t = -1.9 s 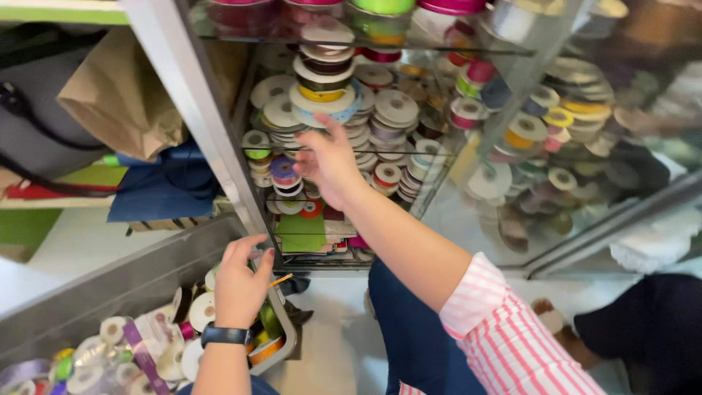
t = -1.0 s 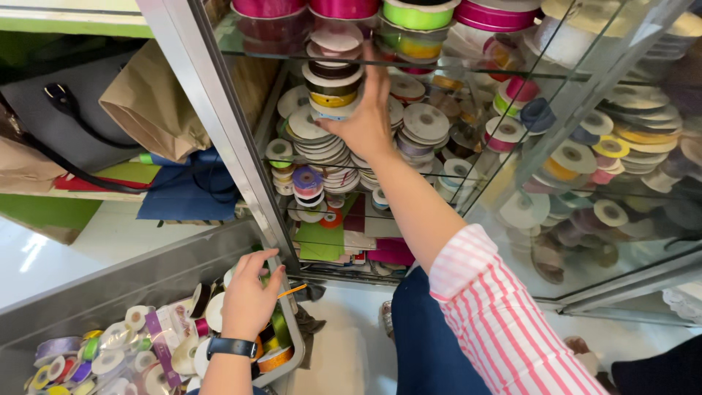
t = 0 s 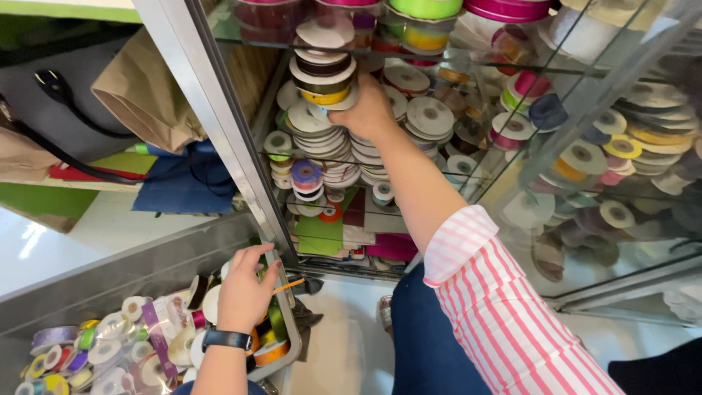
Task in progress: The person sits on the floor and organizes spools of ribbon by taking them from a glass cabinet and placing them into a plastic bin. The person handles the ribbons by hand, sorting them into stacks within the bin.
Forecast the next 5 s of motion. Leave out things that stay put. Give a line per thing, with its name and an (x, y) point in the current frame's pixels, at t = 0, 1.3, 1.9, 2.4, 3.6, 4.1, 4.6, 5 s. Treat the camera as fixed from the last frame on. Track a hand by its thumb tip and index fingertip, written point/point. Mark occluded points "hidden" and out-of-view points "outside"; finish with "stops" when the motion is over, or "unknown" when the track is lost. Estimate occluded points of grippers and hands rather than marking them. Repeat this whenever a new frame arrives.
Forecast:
stack of pink, brown, yellow and blue ribbon spools: (325, 68) (277, 200) (198, 274) (206, 281) stops
left hand: (277, 270)/(275, 255) (301, 224)/(246, 189) (214, 301)/(171, 284) (227, 299)/(169, 275) (291, 271)/(256, 239) (292, 270)/(258, 237) (287, 265)/(257, 234) (284, 271)/(254, 239)
right hand: (330, 123)/(347, 81) (304, 257)/(315, 189) (267, 323)/(257, 281) (280, 312)/(266, 274) unknown

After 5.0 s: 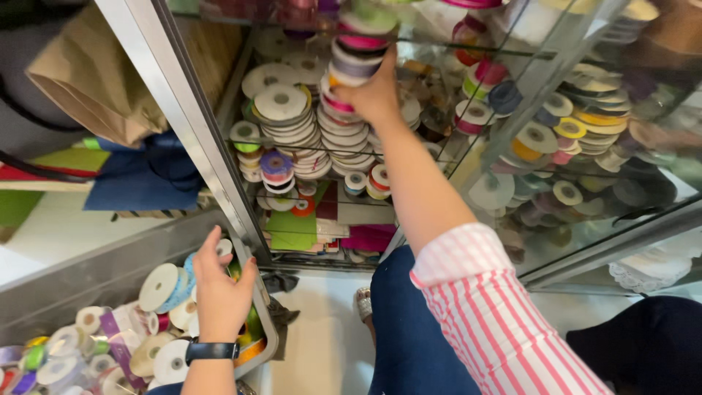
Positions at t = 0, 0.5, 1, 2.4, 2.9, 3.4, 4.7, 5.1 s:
stack of magenta, black, lavender and yellow ribbon spools: (356, 66) (321, 83) (315, 85) (207, 204) (166, 265) (139, 267) (215, 286) (217, 288)
left hand: (250, 265)/(218, 234) (250, 270)/(220, 239) (253, 265)/(219, 236) (233, 228)/(175, 202) (193, 269)/(139, 258) (174, 279)/(120, 268) (211, 299)/(180, 283) (219, 301)/(186, 282)
right hand: (334, 96)/(381, 46) (300, 145)/(357, 63) (298, 127)/(344, 67) (226, 266)/(222, 175) (215, 327)/(196, 253) (201, 311)/(200, 237) (230, 227)/(224, 160) (281, 200)/(300, 141)

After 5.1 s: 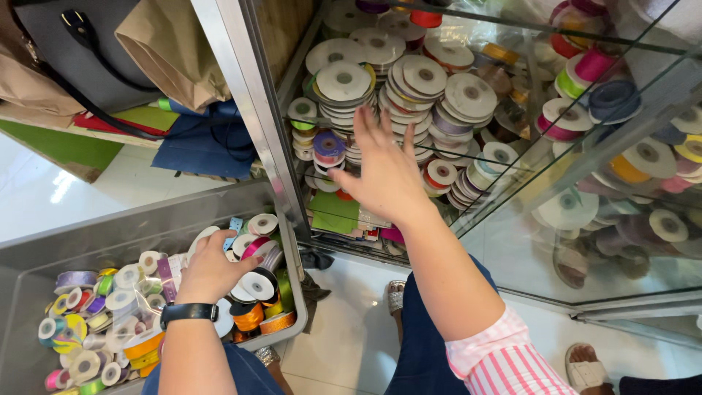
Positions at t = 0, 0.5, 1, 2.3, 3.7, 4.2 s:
small purple ribbon spool: (329, 146) (329, 146) (329, 146) (329, 146) (326, 141) (279, 211)
left hand: (261, 265)/(234, 241) (263, 263)/(236, 239) (262, 265)/(236, 240) (271, 264)/(250, 238) (273, 267)/(249, 241) (249, 222)/(242, 211)
right hand: (333, 178)/(361, 120) (335, 187)/(358, 132) (332, 189)/(354, 135) (354, 76)/(383, 37) (339, 149)/(342, 162) (287, 229)/(292, 234)

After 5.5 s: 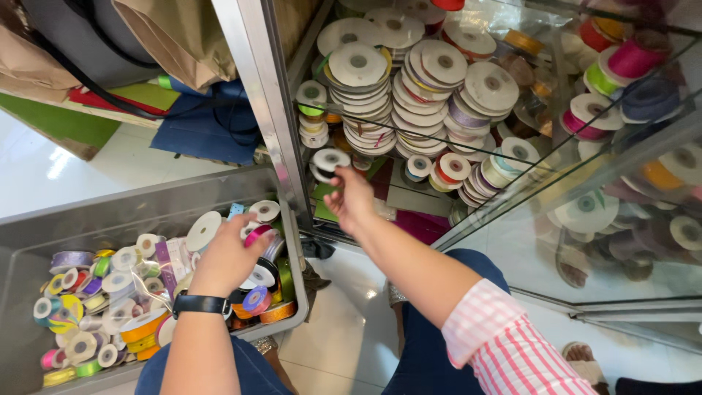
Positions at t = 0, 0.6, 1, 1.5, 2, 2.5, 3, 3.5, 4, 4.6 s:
small white spool of black ribbon: (330, 165) (253, 261) (271, 299) stops
small white spool of light blue ribbon: (418, 168) (418, 168) (416, 168) (417, 165) (392, 171) (263, 280) hidden hidden hidden hidden
small stack of red and yellow ribbon spools: (450, 172) (450, 172) (450, 172) (450, 172) (450, 172) (450, 172) (450, 172) (453, 169) (427, 177) (278, 262)
left hand: (267, 245)/(256, 224) (257, 268)/(251, 248) (297, 257)/(289, 232) (295, 253)/(286, 228) (289, 248)/(282, 226) (259, 247)/(264, 236) (320, 222)/(325, 203) (452, 200)/(453, 167) (425, 201)/(418, 178) (273, 264)/(261, 237)
right hand: (340, 176)/(339, 183) (291, 223)/(287, 229) (422, 170)/(411, 178) (417, 180)/(407, 186) (398, 184)/(388, 196) (275, 280)/(281, 269) (436, 184)/(433, 186) (467, 204)/(449, 202) (443, 196)/(426, 199) (293, 254)/(282, 259)

